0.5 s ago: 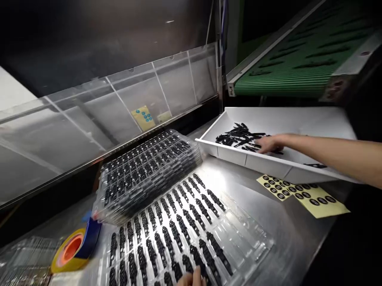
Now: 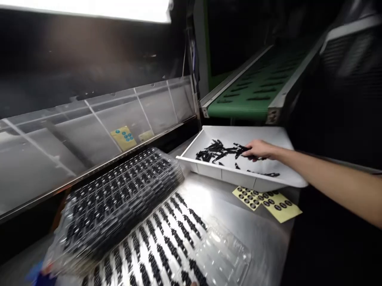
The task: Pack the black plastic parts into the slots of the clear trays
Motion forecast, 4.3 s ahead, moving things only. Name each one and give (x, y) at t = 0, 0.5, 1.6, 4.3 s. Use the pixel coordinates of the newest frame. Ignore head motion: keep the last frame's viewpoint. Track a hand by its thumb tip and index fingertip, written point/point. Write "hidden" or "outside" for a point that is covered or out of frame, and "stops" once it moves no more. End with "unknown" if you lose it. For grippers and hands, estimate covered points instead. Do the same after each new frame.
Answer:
clear slotted plastic tray: (164, 254) (164, 254) (164, 254) outside
small bunch of black plastic parts: hidden (234, 209) (218, 240) hidden

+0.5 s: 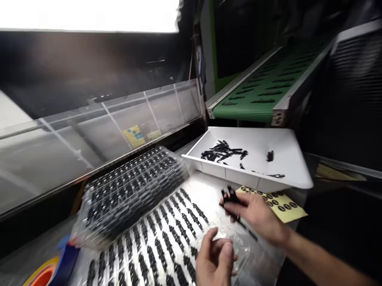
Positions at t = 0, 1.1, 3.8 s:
clear slotted plastic tray: (170, 250) (170, 250) outside
small bunch of black plastic parts: (234, 207) (218, 235) hidden
left hand: (222, 245)/(216, 232) (206, 267)/(209, 258) outside
right hand: (223, 207)/(222, 210) (215, 235)/(211, 241) outside

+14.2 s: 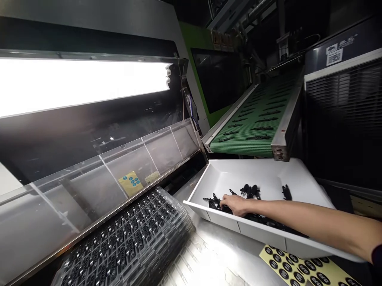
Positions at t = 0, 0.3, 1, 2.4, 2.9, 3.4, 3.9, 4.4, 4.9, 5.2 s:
handful of black plastic parts: (230, 208) (247, 188) outside hidden hidden outside stops
handful of black plastic parts: hidden (282, 222) hidden (265, 219) (260, 201) (234, 206) outside outside stops
right hand: (229, 215)/(221, 207) (237, 187)/(236, 182) outside (276, 244)/(252, 222) (244, 198)/(242, 193) (229, 218)/(222, 217) outside outside outside outside

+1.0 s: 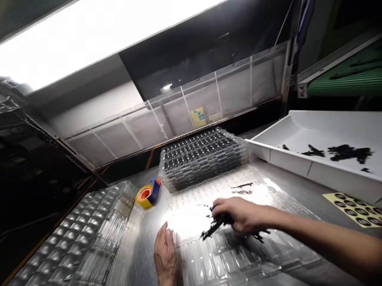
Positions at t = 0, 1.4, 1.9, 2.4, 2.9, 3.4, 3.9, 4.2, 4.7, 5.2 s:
handful of black plastic parts: (227, 222) hidden hidden (243, 224) stops
handful of black plastic parts: hidden (355, 176) (361, 162) (321, 146) (204, 236) (213, 230) stops
perforated black plastic part: hidden hidden hidden hidden hidden hidden (179, 219) (170, 207) (167, 201) (166, 203)
perforated black plastic part: hidden hidden hidden hidden hidden hidden (206, 201) (182, 199) (181, 201) (180, 198)
right hand: (239, 225)/(215, 222) (360, 192)/(330, 172) (333, 150)/(333, 146) (310, 150)/(300, 147) (207, 231)/(197, 221) (237, 212)/(235, 216) (204, 203)/(199, 205) (190, 205)/(182, 203) (185, 205)/(186, 208) (185, 201)/(184, 198)

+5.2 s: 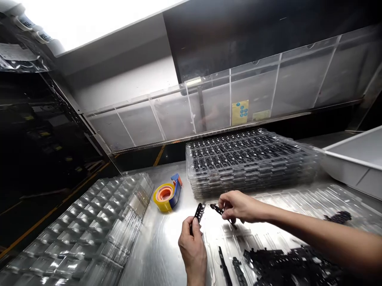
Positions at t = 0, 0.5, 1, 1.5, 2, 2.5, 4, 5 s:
perforated black plastic part: (198, 214) (210, 223) (212, 220) (219, 214) (225, 214) (220, 226) stops
perforated black plastic part: (221, 212) (224, 220) (235, 226) stops
perforated black plastic part: hidden hidden (216, 217) (240, 213) (238, 218) (233, 228) stops
perforated black plastic part: hidden hidden hidden hidden hidden hidden (259, 236) (244, 230)
left hand: (196, 219)/(197, 220) (205, 225)/(208, 230) (207, 221)/(209, 226) (211, 220)/(212, 218) (219, 222)/(218, 216) (211, 234)/(219, 233) outside/(266, 274) (262, 265)/(267, 265)
right hand: (223, 216)/(221, 212) (222, 215)/(228, 218) (223, 221)/(214, 210) (250, 215)/(246, 215) (241, 227)/(234, 219) (262, 255)/(268, 255) (259, 231)/(241, 235) (242, 225)/(238, 226)

